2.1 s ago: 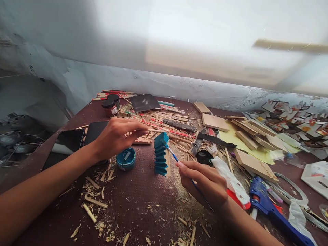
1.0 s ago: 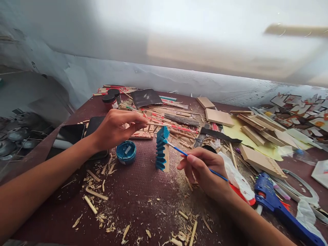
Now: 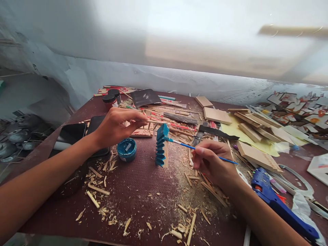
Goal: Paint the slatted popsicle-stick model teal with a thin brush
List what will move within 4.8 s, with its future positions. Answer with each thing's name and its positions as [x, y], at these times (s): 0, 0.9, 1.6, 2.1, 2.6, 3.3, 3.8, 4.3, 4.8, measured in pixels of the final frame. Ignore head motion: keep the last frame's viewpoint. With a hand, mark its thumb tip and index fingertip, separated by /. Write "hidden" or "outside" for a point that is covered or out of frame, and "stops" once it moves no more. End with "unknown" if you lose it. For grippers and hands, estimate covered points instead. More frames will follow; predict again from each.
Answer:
thin blue paintbrush: [201, 151] [206, 153] [212, 149] hidden [138, 132] [223, 86] [213, 129] [212, 139] [210, 140]
teal slatted wooden model: [162, 145] [162, 145] [161, 143] [158, 141] [154, 149] [156, 141] stops
left hand: [147, 123]/[150, 124] [148, 123]/[149, 124] [146, 121]/[148, 123] [145, 120]/[146, 121] [141, 120]/[142, 122] [142, 120]/[142, 122] stops
right hand: [194, 146]/[195, 156] [196, 148]/[196, 156] [202, 142]/[201, 154] unknown

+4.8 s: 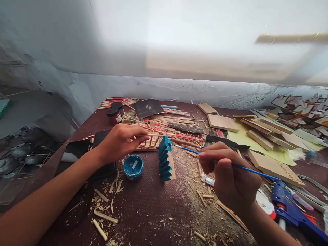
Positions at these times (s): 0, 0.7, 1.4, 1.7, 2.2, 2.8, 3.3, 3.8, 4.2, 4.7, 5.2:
thin blue paintbrush: [225, 163] [228, 170] [217, 149] [215, 146] [214, 148] [212, 148] [213, 143] [211, 146] [211, 143] [212, 143] [207, 147]
right hand: [219, 158]/[201, 159] [215, 168]/[200, 164] [222, 141]/[204, 145] [219, 138]/[203, 142] [214, 140]/[199, 142] [216, 139]/[201, 143] [216, 137]/[203, 142] [213, 138]/[198, 141] [210, 137]/[199, 141] [218, 134]/[204, 142] [213, 137]/[201, 145]

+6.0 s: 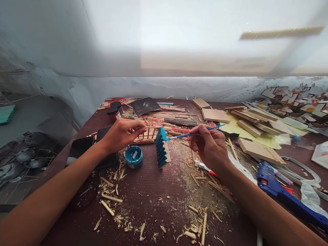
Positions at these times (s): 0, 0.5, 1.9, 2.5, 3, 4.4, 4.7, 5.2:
thin blue paintbrush: [195, 133] [194, 134] [194, 133] [198, 134] [198, 137] [144, 152] [165, 129] [211, 142]
teal slatted wooden model: [162, 147] [162, 147] [163, 148] [163, 147] [163, 147] [155, 137] [157, 147] [160, 146]
left hand: [147, 129]/[146, 131] [147, 130]/[147, 131] [147, 129]/[146, 132] [147, 130]/[146, 132] [147, 129]/[146, 131] [144, 122]/[144, 125] [146, 125]/[145, 128] [145, 129]/[148, 131]
right hand: [198, 124]/[191, 133] [198, 125]/[191, 134] [196, 129]/[196, 131] [197, 129]/[195, 132] [198, 133]/[196, 136] [135, 151]/[137, 159] [151, 131]/[152, 140] [208, 142]/[197, 142]

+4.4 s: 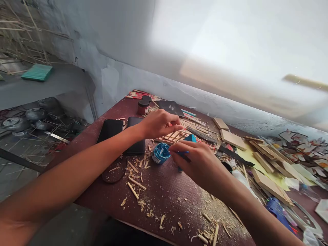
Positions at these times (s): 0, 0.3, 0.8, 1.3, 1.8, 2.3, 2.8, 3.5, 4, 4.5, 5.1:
thin blue paintbrush: [180, 154] [228, 144] [267, 170] [258, 178] [259, 179] [260, 176] [261, 174] [262, 178] [255, 164] [237, 157] [236, 157]
teal slatted wooden model: [189, 143] [187, 153] stops
left hand: [183, 127]/[178, 129] [183, 130]/[179, 131] [180, 133]/[180, 135] stops
right hand: [172, 151]/[170, 158] [210, 141]/[206, 149] [265, 168]/[248, 164] [244, 172]/[233, 168] [248, 174]/[236, 169] [251, 172]/[237, 166] [256, 170]/[240, 164] [252, 172]/[237, 169] [262, 155]/[246, 164] [246, 147]/[233, 155] [248, 149]/[233, 155]

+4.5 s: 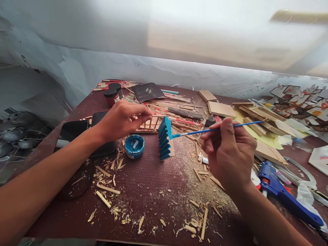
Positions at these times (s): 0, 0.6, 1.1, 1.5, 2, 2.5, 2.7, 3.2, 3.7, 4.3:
thin blue paintbrush: [215, 129] [214, 130] [214, 131] [216, 131] [212, 130] [219, 127] [213, 130] [215, 130] [220, 131] [225, 137]
right hand: [223, 114]/[212, 128] [226, 116]/[212, 128] [223, 119]/[210, 130] [223, 118]/[212, 129] [218, 120]/[207, 130] [228, 115]/[217, 127] [222, 119]/[210, 129] [225, 119]/[211, 129] [228, 121]/[212, 132] [233, 121]/[218, 136]

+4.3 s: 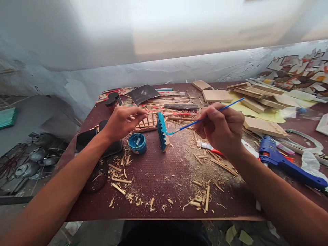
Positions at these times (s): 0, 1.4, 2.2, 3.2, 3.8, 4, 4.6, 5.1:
thin blue paintbrush: [205, 118] [190, 120] [191, 119] [187, 117] [196, 114] [198, 114] [197, 115] [201, 114]
right hand: [207, 104]/[201, 119] [193, 105]/[189, 118] [193, 104]/[189, 117] [190, 110]/[189, 113] [197, 103]/[196, 110] [198, 102]/[198, 111] stops

